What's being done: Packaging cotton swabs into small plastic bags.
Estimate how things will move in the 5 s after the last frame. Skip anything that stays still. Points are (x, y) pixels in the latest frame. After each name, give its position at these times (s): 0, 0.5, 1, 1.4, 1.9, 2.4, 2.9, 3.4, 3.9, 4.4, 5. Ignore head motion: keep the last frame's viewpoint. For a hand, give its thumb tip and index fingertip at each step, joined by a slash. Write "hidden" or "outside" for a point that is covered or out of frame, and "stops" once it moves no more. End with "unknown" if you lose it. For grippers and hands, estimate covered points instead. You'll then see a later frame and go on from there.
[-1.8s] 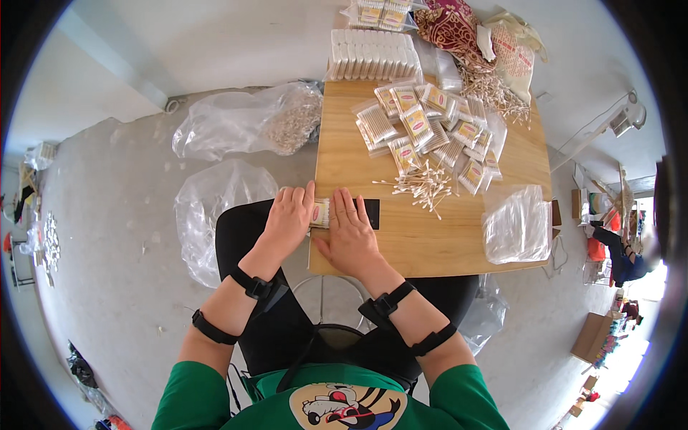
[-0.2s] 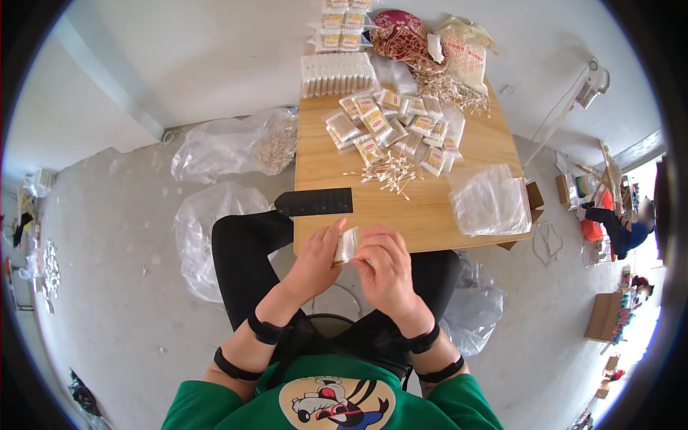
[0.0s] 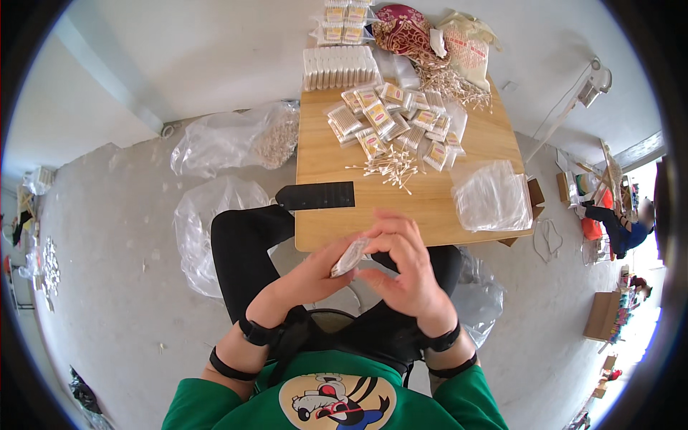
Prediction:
small clear pack of cotton swabs: (350, 257) (350, 273) (345, 302) (355, 268) (352, 238) (346, 222) (348, 230) (348, 232) (346, 233) (348, 235) (352, 254)
left hand: (354, 273)/(365, 238) (356, 300)/(367, 290) (343, 314)/(375, 295) (357, 280)/(369, 262) (346, 229)/(351, 223) (340, 213)/(344, 210) (345, 225)/(338, 228) (344, 228)/(333, 232) (341, 227)/(332, 229) (333, 230)/(330, 233) (343, 255)/(340, 252)
right hand: (364, 265)/(371, 253) (368, 274)/(379, 261) (364, 300)/(369, 292) (369, 272)/(375, 262) (365, 235)/(370, 233) (354, 220)/(358, 217) (350, 228)/(358, 227) (351, 229)/(359, 231) (348, 231)/(357, 230) (364, 234)/(366, 233) (361, 257)/(365, 253)

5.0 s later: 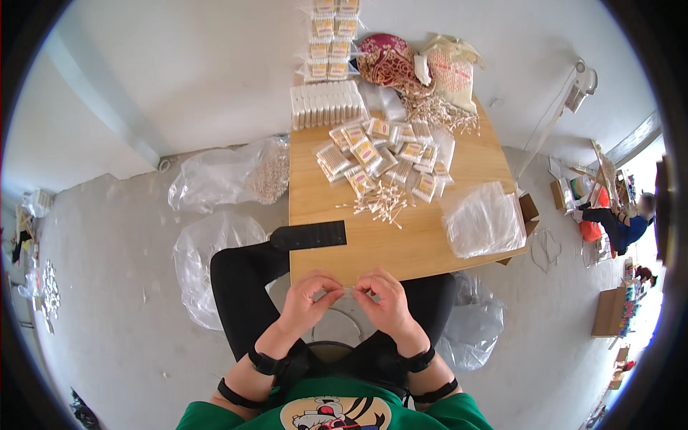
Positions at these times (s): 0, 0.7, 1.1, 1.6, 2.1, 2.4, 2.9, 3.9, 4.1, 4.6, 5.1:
small clear pack of cotton swabs: (347, 291) (356, 290) (349, 287) (336, 263) (335, 266) (332, 267) (336, 265) (353, 295) (351, 293) (362, 271) (416, 132)
left hand: (339, 292)/(336, 290) (348, 298)/(347, 292) (333, 291)/(330, 286) (332, 263)/(330, 259) (328, 263)/(322, 265) (335, 263)/(333, 261) (327, 259)/(335, 256) (344, 298)/(335, 296) (345, 298)/(337, 294) (336, 269)/(331, 263) (338, 254)/(329, 230)
right hand: (355, 294)/(359, 290) (360, 296)/(364, 292) (366, 289)/(368, 284) (338, 261)/(342, 259) (340, 261)/(345, 262) (339, 261)/(343, 260) (341, 261)/(343, 259) (362, 299)/(371, 294) (356, 297)/(363, 293) (378, 268)/(380, 267) (430, 143)/(429, 145)

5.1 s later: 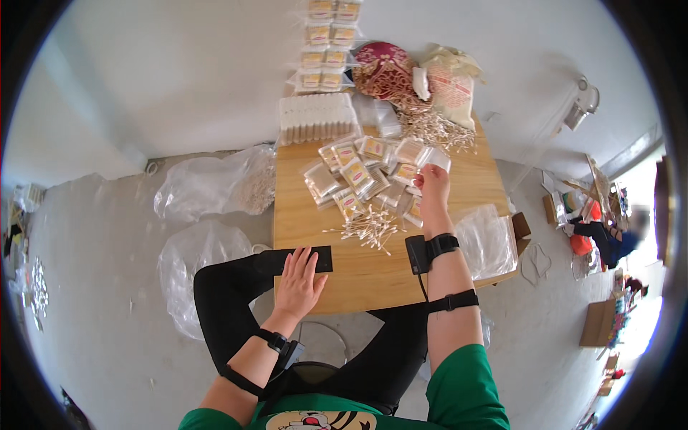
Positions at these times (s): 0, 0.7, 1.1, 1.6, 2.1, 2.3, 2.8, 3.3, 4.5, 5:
bunch of loose cotton swabs: (371, 227) (370, 229) (366, 244) (367, 240) (411, 188) (438, 131) stops
small bunch of cotton swabs: hidden hidden hidden hidden (391, 237) (391, 237) (391, 237) (391, 237) (391, 237) (367, 241)
left hand: (326, 277)/(316, 253) (322, 274)/(315, 254) (321, 274)/(315, 255) (331, 257)/(329, 240) (327, 255)/(322, 253) (322, 259)/(321, 256) (325, 261)/(326, 257) (383, 261)/(383, 235) (380, 260)/(384, 235) (329, 245)/(327, 225)
right hand: (427, 165)/(425, 166) (372, 249)/(387, 213) (361, 255)/(366, 230) (367, 249)/(367, 236) (397, 188)/(405, 189) (426, 134)/(431, 146) (424, 167)/(424, 164) (424, 165)/(425, 158) (428, 171)/(430, 171) (357, 261)/(377, 229)

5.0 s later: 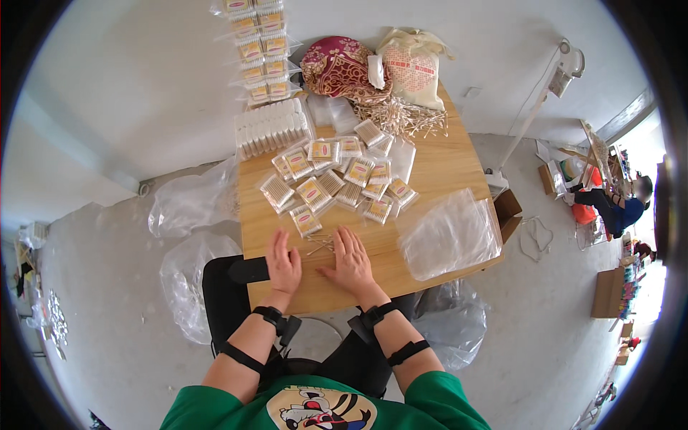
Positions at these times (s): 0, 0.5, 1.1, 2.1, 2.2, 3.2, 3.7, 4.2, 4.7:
single cotton swab: hidden hidden hidden hidden hidden (358, 235) (358, 235) (356, 225) (325, 270)
left hand: (295, 250)/(289, 232) (284, 242)/(274, 226) (289, 243)/(281, 229) (283, 244)/(275, 231) (280, 245)/(272, 232) unknown
right hand: (324, 262)/(338, 230) (321, 250)/(329, 243) (332, 249)/(339, 248) (394, 164)/(400, 161) (379, 183)/(384, 178) (388, 162)/(392, 161) (373, 209)/(373, 205) (357, 233)/(366, 234) (332, 277)/(341, 273)

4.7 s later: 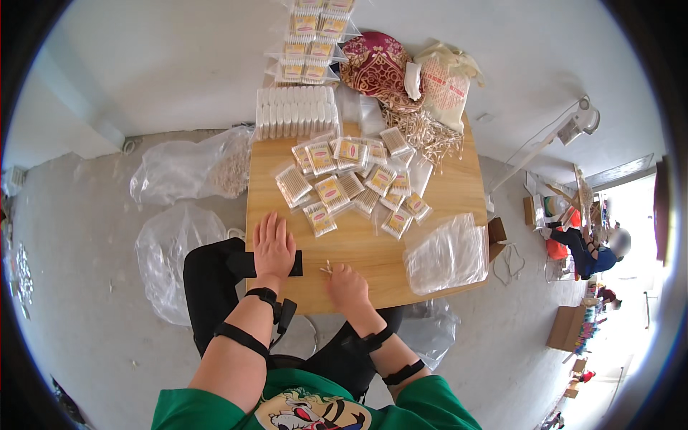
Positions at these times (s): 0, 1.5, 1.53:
right hand: (328, 277)/(338, 273) (462, 259)/(462, 259) (464, 258)/(465, 258)

